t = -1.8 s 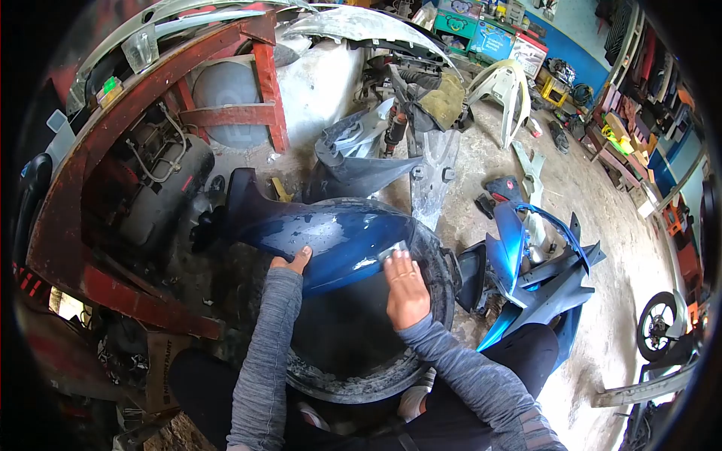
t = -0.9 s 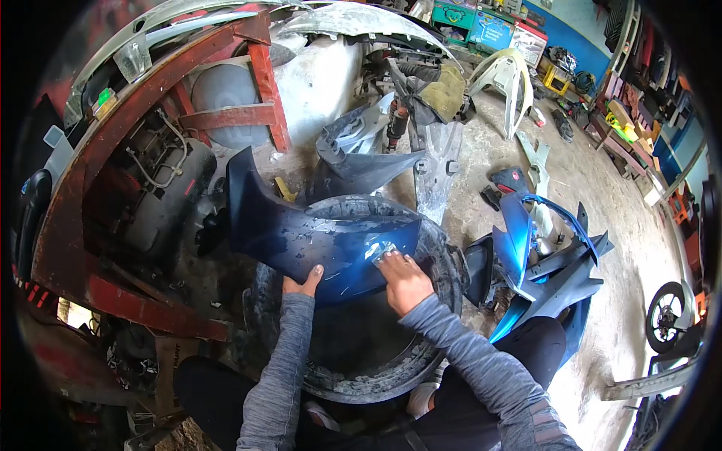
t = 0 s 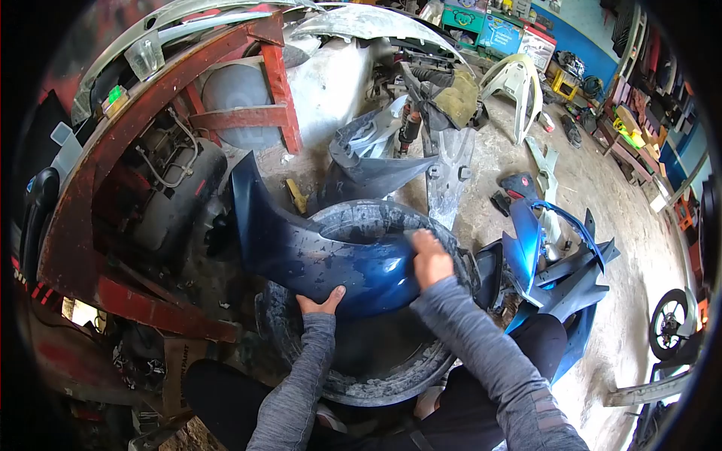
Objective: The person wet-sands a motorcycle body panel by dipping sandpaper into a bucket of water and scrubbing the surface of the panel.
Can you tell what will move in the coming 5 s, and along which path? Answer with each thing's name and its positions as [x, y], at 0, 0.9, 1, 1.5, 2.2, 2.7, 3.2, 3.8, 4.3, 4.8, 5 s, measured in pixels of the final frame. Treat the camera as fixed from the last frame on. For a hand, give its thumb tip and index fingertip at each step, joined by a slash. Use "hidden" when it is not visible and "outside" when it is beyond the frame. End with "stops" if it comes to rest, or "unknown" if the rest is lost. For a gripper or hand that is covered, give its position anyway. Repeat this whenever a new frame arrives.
small gray piece of sandpaper: [416, 236] [424, 238] [406, 248] [412, 240] [413, 235] [414, 233] [435, 214] [418, 233] [426, 220] [429, 219] [415, 227]
left hand: [341, 285]/[308, 277] [346, 284]/[311, 277] [347, 285]/[311, 278] [342, 287]/[308, 279] [363, 278]/[322, 273] [360, 279]/[322, 273] [357, 280]/[319, 273] [359, 282]/[316, 275] [358, 283]/[313, 272] stops
right hand: [419, 254]/[414, 234] [421, 256]/[417, 239] [411, 267]/[405, 248] [416, 260]/[411, 238] [420, 252]/[414, 231] [422, 251]/[415, 230] [434, 229]/[431, 212] [423, 248]/[418, 228] [429, 235]/[424, 221] [425, 234]/[423, 218] [419, 241]/[416, 223]

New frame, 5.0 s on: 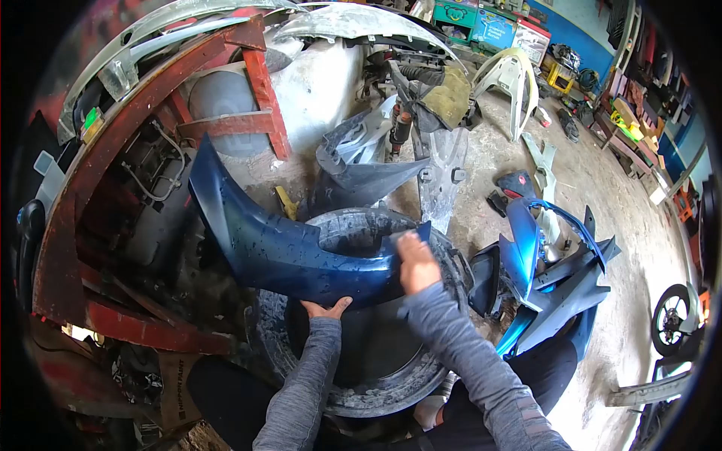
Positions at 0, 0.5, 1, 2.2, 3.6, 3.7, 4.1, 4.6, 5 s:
small gray piece of sandpaper: [404, 238] [399, 243] [412, 231] [399, 232] [381, 247] [399, 238] [385, 246] [398, 241] [387, 246]
right hand: [408, 253]/[405, 234] [407, 259]/[401, 240] [421, 241]/[414, 227] [399, 246]/[391, 229] [392, 261]/[385, 243] [399, 256]/[394, 237] [394, 260]/[388, 241] [398, 259]/[393, 240] [391, 261]/[385, 244]

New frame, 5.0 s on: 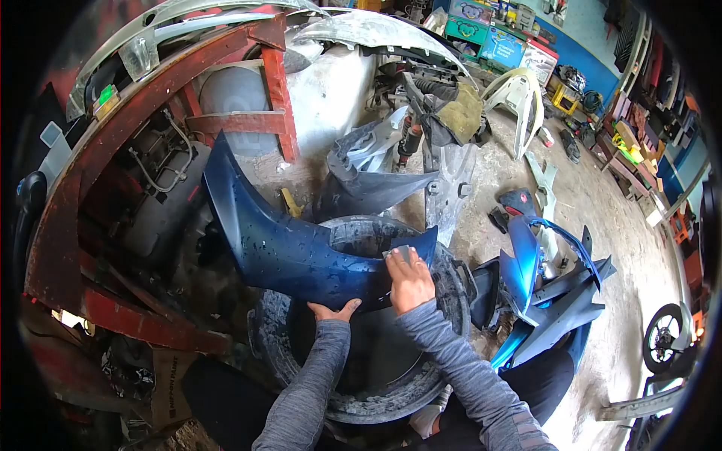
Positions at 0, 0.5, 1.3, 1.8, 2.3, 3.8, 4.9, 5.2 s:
small gray piece of sandpaper: [398, 255] [406, 249] [419, 233] [405, 239] [398, 235] [435, 225] [420, 237] [424, 235]
right hand: [401, 270]/[396, 252] [405, 268]/[400, 248] [416, 251]/[408, 233] [405, 255]/[397, 239] [404, 249]/[393, 236] [434, 233]/[430, 222] [424, 251]/[419, 237] [422, 250]/[420, 235]

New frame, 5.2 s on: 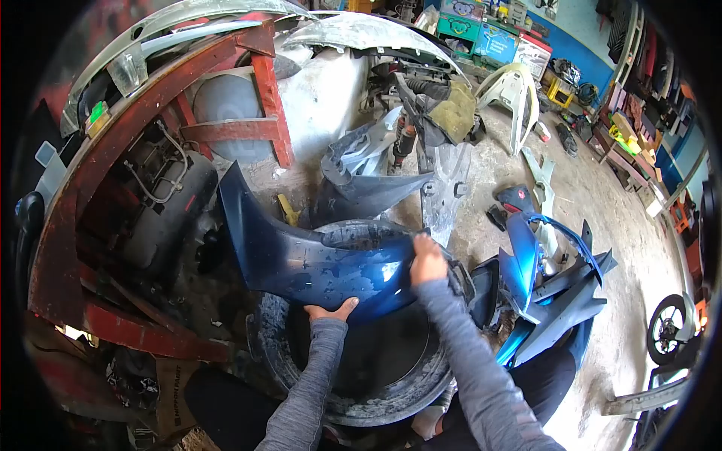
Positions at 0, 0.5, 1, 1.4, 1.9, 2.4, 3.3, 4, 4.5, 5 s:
dark blue curved motorcycle body panel: [320, 271] [320, 271] [320, 271] [320, 271] [320, 271] [320, 273] [319, 272] [325, 295] stops
small gray piece of sandpaper: [420, 238] [387, 257] [370, 253] [388, 258] [376, 248] [388, 241] [377, 254] [392, 245] [393, 241] [398, 242]
left hand: [355, 298]/[304, 303] [356, 298]/[304, 303] [358, 299]/[305, 306] [358, 298]/[306, 305] [359, 300]/[306, 307] [361, 300]/[309, 306] [358, 296]/[323, 295] [378, 310]/[374, 309] stops
right hand: [418, 253]/[416, 237] [389, 276]/[387, 255] [374, 275]/[372, 255] [387, 275]/[386, 255] [377, 270]/[374, 249] [385, 259]/[382, 239] [388, 275]/[378, 253] [392, 271]/[383, 249] [386, 261]/[384, 242] [395, 263]/[389, 244]

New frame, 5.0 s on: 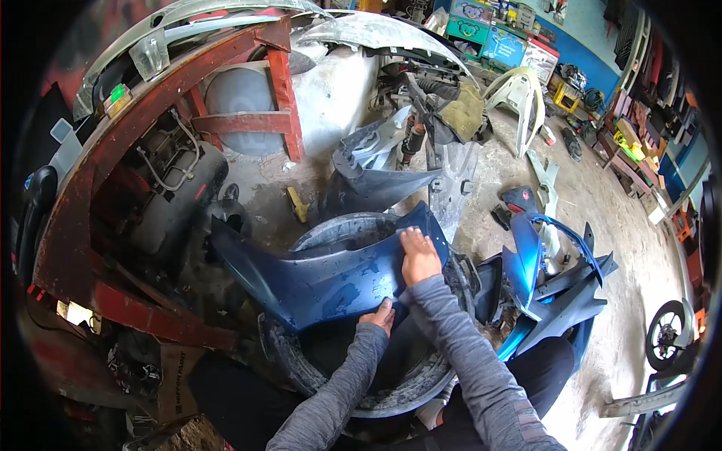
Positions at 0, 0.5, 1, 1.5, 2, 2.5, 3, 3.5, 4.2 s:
small gray piece of sandpaper: [408, 232] [406, 234] [416, 229] [392, 244] [382, 248] [398, 237] [377, 253] [380, 241] [360, 258]
left hand: [388, 299]/[385, 297] [388, 298]/[386, 297] [389, 299]/[387, 301] [392, 303]/[387, 313] [353, 304]/[350, 300] [356, 305]/[356, 305] [361, 302]/[358, 301] stops
right hand: [404, 253]/[399, 234] [409, 248]/[401, 232] [423, 243]/[410, 228] [392, 263]/[384, 245] [382, 266]/[377, 248] [389, 257]/[387, 240] [384, 264]/[379, 246] [374, 261]/[373, 243] [372, 270]/[363, 253]

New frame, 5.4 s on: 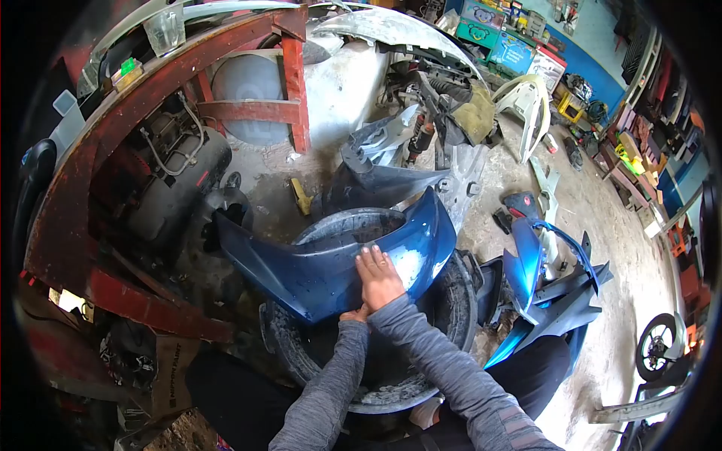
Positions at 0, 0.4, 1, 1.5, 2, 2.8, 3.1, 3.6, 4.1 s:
dark blue curved motorcycle body panel: [342, 276] [342, 274] [343, 274] [341, 272] [341, 272] [346, 275] [349, 278] [354, 316] [359, 322]
small gray piece of sandpaper: [369, 253] [394, 236] [390, 307] [371, 339] [380, 308] [397, 257] [400, 248] [380, 267] [391, 261]
left hand: [374, 304]/[368, 303] [377, 299]/[370, 304] [367, 302]/[369, 302] [358, 333]/[351, 329] [384, 338]/[372, 334] [355, 296]/[343, 237] [353, 292]/[331, 237] [355, 265]/[344, 268] [353, 269]/[344, 279]
right hand: [373, 270]/[367, 250] [391, 258]/[388, 237] [401, 311]/[399, 300] [382, 338]/[382, 333] [389, 305]/[385, 301] [408, 274]/[397, 257] [408, 271]/[397, 250] [396, 288]/[382, 267] [395, 293]/[384, 272]

